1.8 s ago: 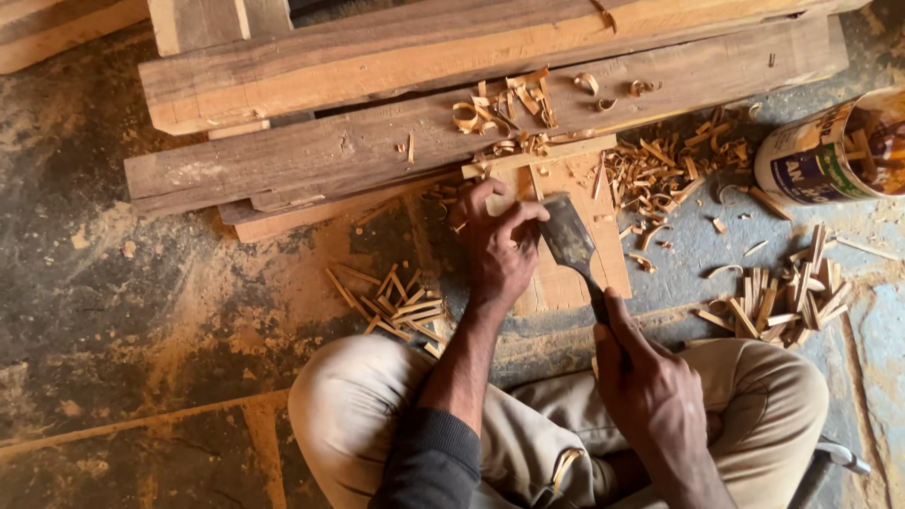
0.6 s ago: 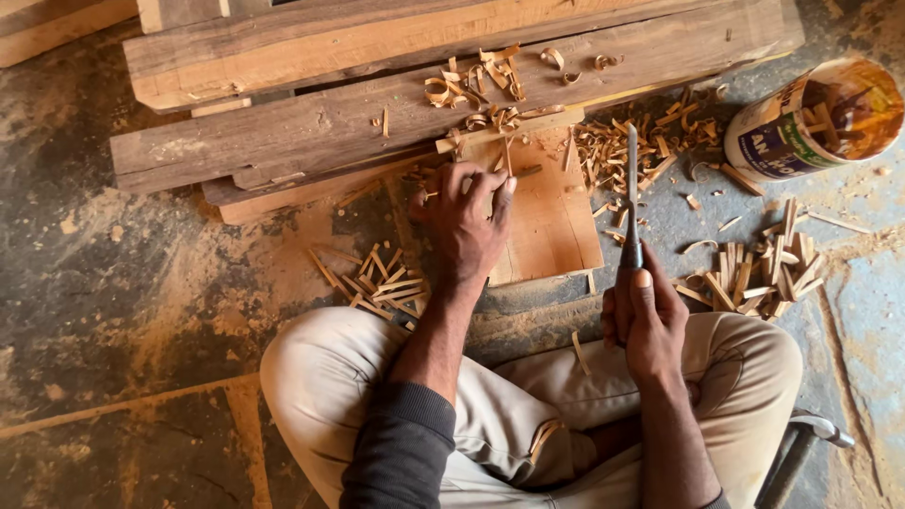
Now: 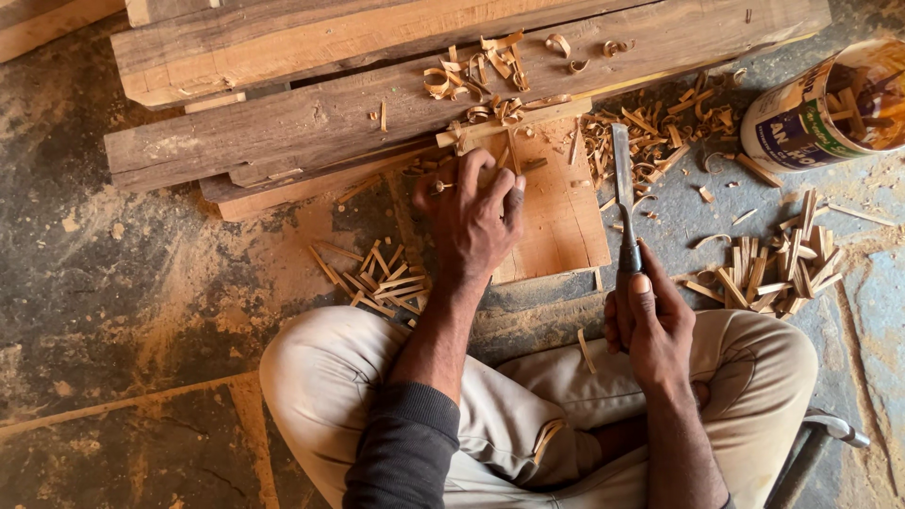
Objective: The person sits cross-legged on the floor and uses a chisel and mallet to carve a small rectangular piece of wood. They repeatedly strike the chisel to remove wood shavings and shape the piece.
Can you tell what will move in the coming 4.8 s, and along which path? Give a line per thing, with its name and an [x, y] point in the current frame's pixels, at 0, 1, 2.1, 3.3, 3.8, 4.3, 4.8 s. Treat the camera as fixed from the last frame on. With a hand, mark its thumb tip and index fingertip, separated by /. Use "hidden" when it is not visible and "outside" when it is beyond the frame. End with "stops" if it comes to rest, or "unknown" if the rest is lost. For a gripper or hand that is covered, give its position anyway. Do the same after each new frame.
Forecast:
wide chisel with wooden handle: [628, 233] [574, 256] [568, 255] [655, 252] [588, 256] [573, 252] [557, 215]
left hand: [522, 180]/[509, 182] [518, 208]/[519, 161] [520, 192]/[527, 185] [514, 186]/[524, 180] [523, 188]/[522, 152] [519, 186]/[530, 169] [526, 196]/[531, 177]
right hand: [638, 278]/[638, 244] [588, 327]/[601, 279] [573, 318]/[589, 273] [654, 310]/[686, 275] [603, 319]/[621, 279] [579, 308]/[593, 267] [555, 266]/[570, 226]

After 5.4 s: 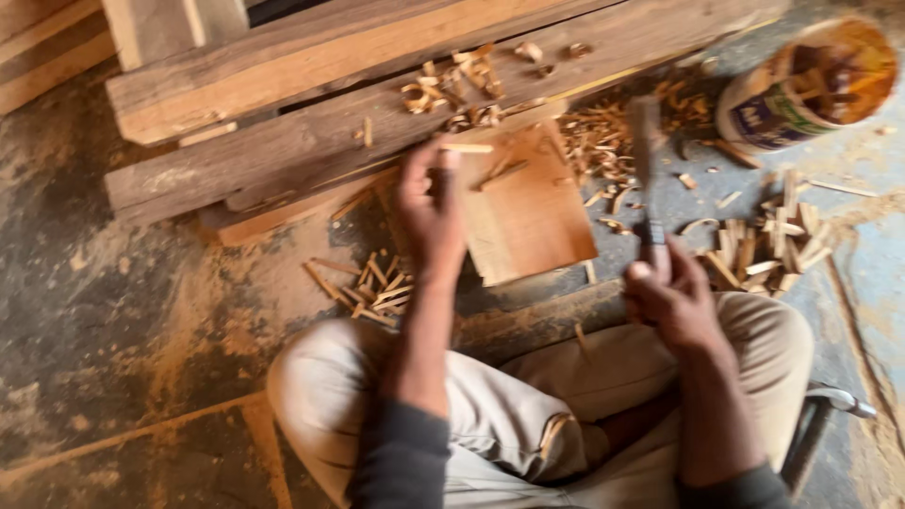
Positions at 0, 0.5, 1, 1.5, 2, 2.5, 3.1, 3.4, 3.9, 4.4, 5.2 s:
wide chisel with wooden handle: [653, 219] [565, 214] [549, 214] [571, 225] [591, 211] [597, 210] [591, 215] [586, 215] [581, 219] [580, 219] [577, 260]
small wooden peg: [468, 148] hidden hidden hidden [718, 248] stops
short dark wooden stick: [502, 173] [502, 173] [502, 173] [502, 173] [502, 173] [511, 169] [509, 171] [508, 169] [508, 174] [510, 181] [521, 178]
left hand: [448, 154]/[447, 142] [459, 250]/[462, 239] [698, 260]/[705, 253] [612, 216]/[617, 153] [486, 183]/[477, 178] [489, 201]/[489, 180] [497, 196]/[489, 171] [502, 191]/[495, 166] [499, 194]/[492, 174] [506, 199]/[493, 180] [508, 217]/[499, 163]
right hand: [635, 263]/[636, 239] [554, 269]/[574, 225] [531, 270]/[559, 222] [552, 271]/[562, 236] [573, 270]/[591, 225] [577, 268]/[591, 226] [595, 268]/[601, 229] [590, 269]/[602, 230] [586, 272]/[601, 233] [586, 273]/[601, 233] [604, 321]/[613, 274]

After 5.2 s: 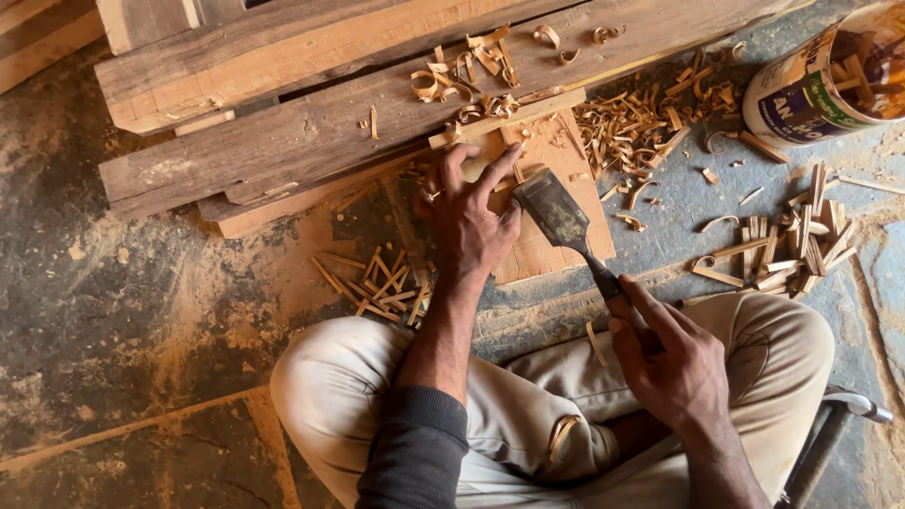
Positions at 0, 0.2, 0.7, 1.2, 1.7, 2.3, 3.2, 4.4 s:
wide chisel with wooden handle: [590, 259] [590, 262] [587, 259] [578, 264] [572, 263] [571, 244] [553, 219] [637, 227]
left hand: [518, 210]/[510, 155] [517, 206]/[513, 151] [521, 206]/[515, 152] [529, 197]/[517, 158] [523, 195]/[512, 202] [526, 192]/[505, 181] [526, 193]/[508, 206] [520, 179]/[502, 194]
right hand: [617, 323]/[628, 274] [612, 325]/[628, 276] [611, 326]/[618, 278] [593, 334]/[602, 280] [576, 330]/[588, 274] [574, 302]/[583, 248] [549, 272]/[561, 224] [642, 268]/[626, 243]

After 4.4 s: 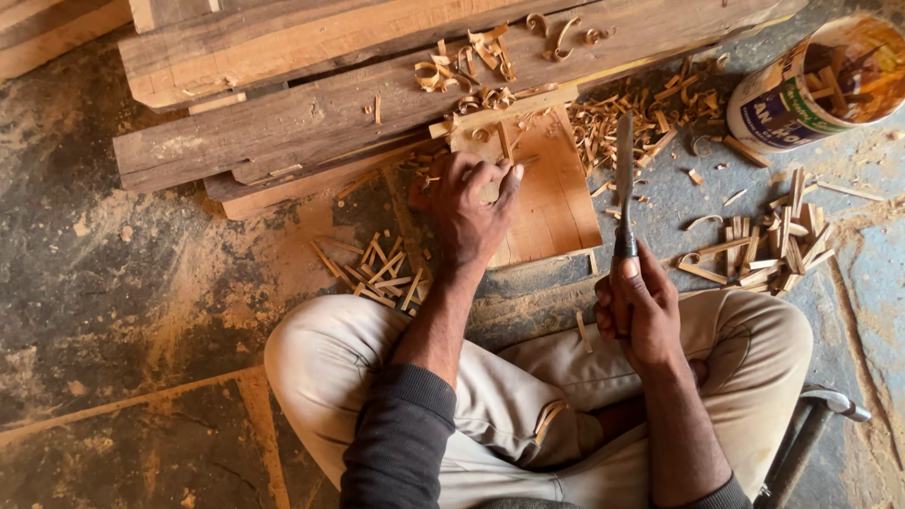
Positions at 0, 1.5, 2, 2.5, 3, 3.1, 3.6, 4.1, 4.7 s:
wide chisel with wooden handle: [625, 223] [588, 250] [571, 247] [563, 247] [547, 221] [538, 209] [641, 202] [622, 211] [582, 245]
left hand: [515, 174]/[497, 188] [515, 184]/[496, 144] [501, 205]/[500, 149] [512, 185]/[503, 190] [519, 188]/[502, 198] [514, 183]/[499, 197] [523, 177]/[506, 173] [524, 165]/[501, 174] [513, 183]/[506, 155]
right hand: [629, 262]/[615, 240] [606, 312]/[621, 265] [593, 304]/[598, 258] [575, 303]/[585, 255] [551, 269]/[563, 227] [542, 263]/[555, 221] [650, 247]/[639, 224] [628, 254]/[632, 227] [603, 301]/[613, 261]

